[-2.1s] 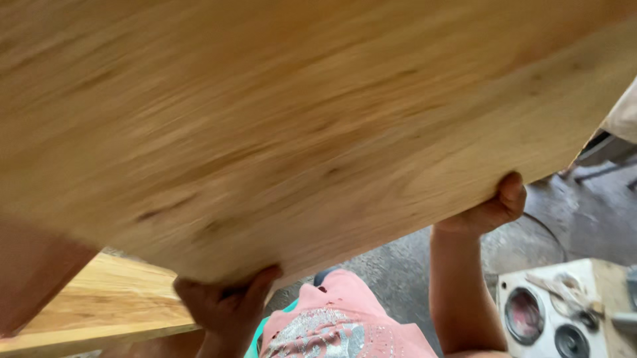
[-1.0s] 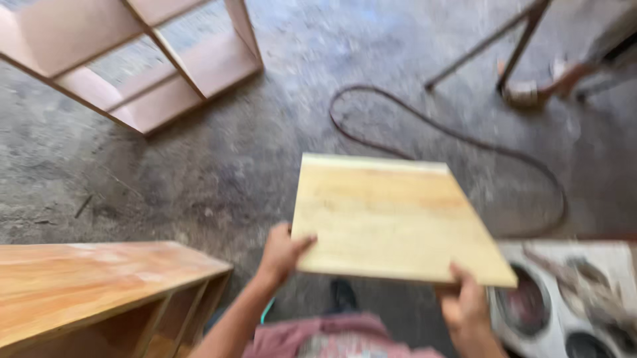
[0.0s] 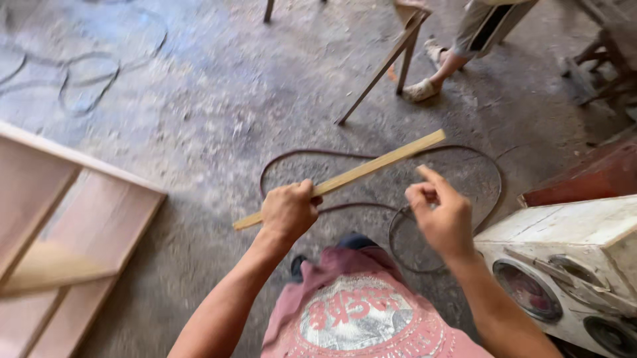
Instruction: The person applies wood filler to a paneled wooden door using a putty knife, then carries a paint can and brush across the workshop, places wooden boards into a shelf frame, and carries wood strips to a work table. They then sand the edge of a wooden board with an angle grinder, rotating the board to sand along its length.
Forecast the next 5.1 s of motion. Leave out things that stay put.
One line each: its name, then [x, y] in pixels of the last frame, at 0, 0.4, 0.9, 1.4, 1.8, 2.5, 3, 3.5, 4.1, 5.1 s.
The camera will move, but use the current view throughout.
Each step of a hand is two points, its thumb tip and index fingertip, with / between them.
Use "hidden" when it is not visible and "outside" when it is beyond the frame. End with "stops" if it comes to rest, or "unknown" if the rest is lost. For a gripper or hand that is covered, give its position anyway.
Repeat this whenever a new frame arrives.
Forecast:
light wooden board: [341, 180] [327, 109] [288, 23] outside outside outside outside outside [229, 6] [237, 11]
left hand: [319, 199]/[308, 198] [305, 115]/[301, 111] [275, 29]/[267, 26] outside outside outside outside outside outside [226, 8]/[228, 1]
right hand: [410, 188]/[421, 163] [344, 126]/[340, 89] [311, 25]/outside outside outside outside outside outside [245, 26]/[260, 8] [250, 32]/[256, 28]

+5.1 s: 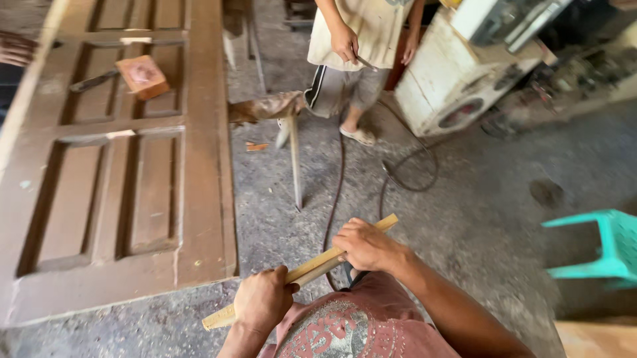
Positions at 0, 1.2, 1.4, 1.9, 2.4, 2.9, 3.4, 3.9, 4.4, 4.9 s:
light wooden board: [307, 271] [517, 272] [520, 277] [523, 275] [538, 269] [525, 271] [510, 270] [490, 248] [388, 281] outside
left hand: [297, 284]/[282, 282] [490, 272]/[486, 259] [494, 278]/[486, 264] [497, 273]/[499, 261] [507, 264]/[539, 260] [494, 264]/[515, 247] [473, 264]/[468, 258] [449, 250]/[449, 247] [358, 305]/[353, 297] outside
right hand: [341, 259]/[345, 250] [556, 299]/[570, 296] [557, 304]/[573, 304] [559, 302]/[574, 300] [559, 292]/[575, 293] [555, 294]/[570, 293] [545, 287]/[555, 286] [528, 257]/[527, 249] [415, 274]/[412, 265] outside

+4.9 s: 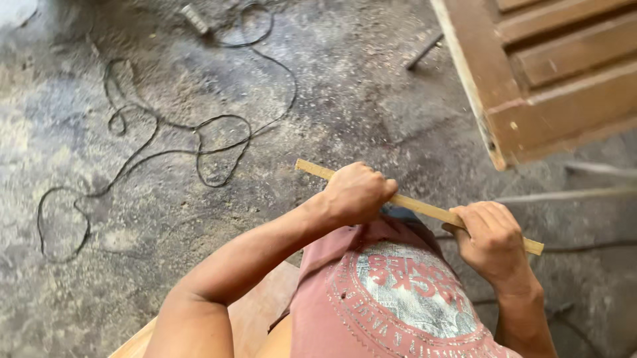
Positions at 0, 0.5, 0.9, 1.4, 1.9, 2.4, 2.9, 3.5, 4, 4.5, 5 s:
light wooden board: [413, 205] [318, 70] outside outside outside outside outside outside outside outside outside
left hand: [378, 202]/[377, 195] [291, 84]/[292, 79] outside outside outside outside outside outside outside outside outside
right hand: [454, 222]/[455, 211] [370, 62]/[360, 52] outside outside outside outside outside outside outside outside outside

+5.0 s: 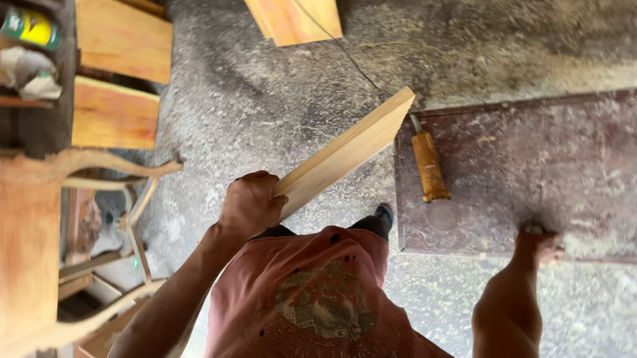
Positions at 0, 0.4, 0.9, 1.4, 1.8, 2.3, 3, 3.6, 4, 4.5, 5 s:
light wooden board: [323, 171] [237, 188] [110, 196] [47, 206] [17, 205] outside outside outside [4, 141] [159, 144] [199, 150]
round whitish sanding disc: [533, 229] [469, 184] [207, 171] [144, 121] [36, 92] outside outside outside hidden hidden hidden
left hand: [282, 199]/[272, 195] [212, 224]/[200, 228] [113, 233]/[109, 241] [55, 231]/[54, 238] [23, 227]/[24, 232] outside outside outside outside [75, 137]/[69, 132] [155, 132]/[150, 118]
right hand: [530, 213]/[567, 223] [452, 175]/[468, 166] [219, 176]/[221, 152] [158, 124]/[168, 121] [65, 96]/[71, 90] outside outside outside [82, 100]/[90, 103] [273, 152]/[296, 152] [308, 232]/[304, 217]

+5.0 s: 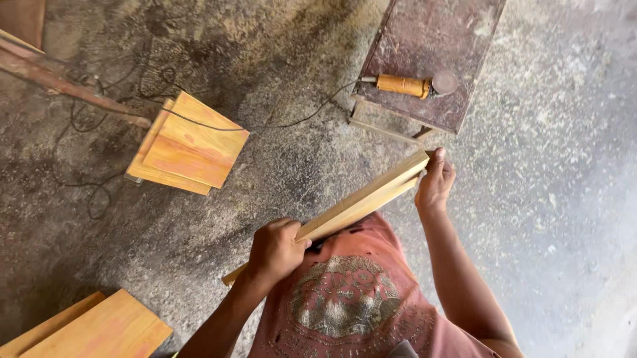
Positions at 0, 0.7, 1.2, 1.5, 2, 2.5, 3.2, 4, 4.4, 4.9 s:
light wooden board: [336, 217] [298, 162] [292, 136] [281, 119] [306, 93] [415, 103] [413, 104] [455, 100] [454, 97] [386, 109]
yellow angle grinder: [411, 87] [411, 87] [411, 87] [411, 87] [411, 87] [381, 178] [388, 172] [396, 171] [395, 176] [323, 177]
small maroon work table: [436, 50] [426, 98] [422, 102] [417, 121] [404, 145] [419, 83] stops
left hand: [308, 241]/[295, 238] [286, 189]/[274, 190] [273, 162]/[261, 163] [247, 149]/[233, 148] [256, 111]/[250, 101] [385, 92]/[380, 91] [399, 88]/[401, 92] [453, 70]/[458, 65] [445, 73]/[452, 71] [357, 85]/[368, 102]
right hand: [443, 148]/[424, 159] [431, 111]/[415, 121] [431, 123]/[417, 124] [425, 155]/[413, 153] [406, 193]/[400, 190] [387, 161]/[389, 196] [390, 151]/[390, 187] [384, 173]/[386, 198] [377, 179]/[378, 200] [307, 179]/[308, 200]

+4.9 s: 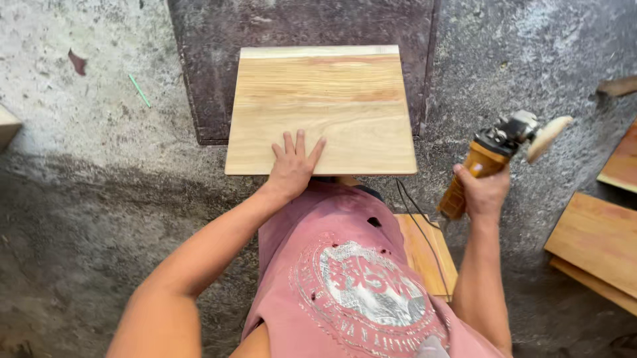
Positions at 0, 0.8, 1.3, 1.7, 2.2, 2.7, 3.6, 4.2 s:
light wooden board: [320, 109] [326, 96] [326, 96] [326, 96] [326, 96] [344, 95] [338, 27] [349, 40]
yellow angle grinder: [488, 161] [415, 205] [396, 219] [393, 216] [397, 217] [424, 238] [284, 150] [303, 151]
left hand: [305, 159]/[318, 135] [371, 243]/[369, 213] [339, 280]/[366, 258] [346, 266]/[366, 269] [287, 156]/[294, 128] [267, 134]/[278, 117] [250, 79]/[248, 72] [254, 87]/[257, 76]
right hand: [455, 166]/[480, 152] [371, 215]/[395, 201] [372, 229]/[386, 214] [373, 220]/[381, 214] [374, 215]/[388, 205] [398, 235]/[421, 223] [248, 177]/[271, 140] [274, 177]/[297, 141]

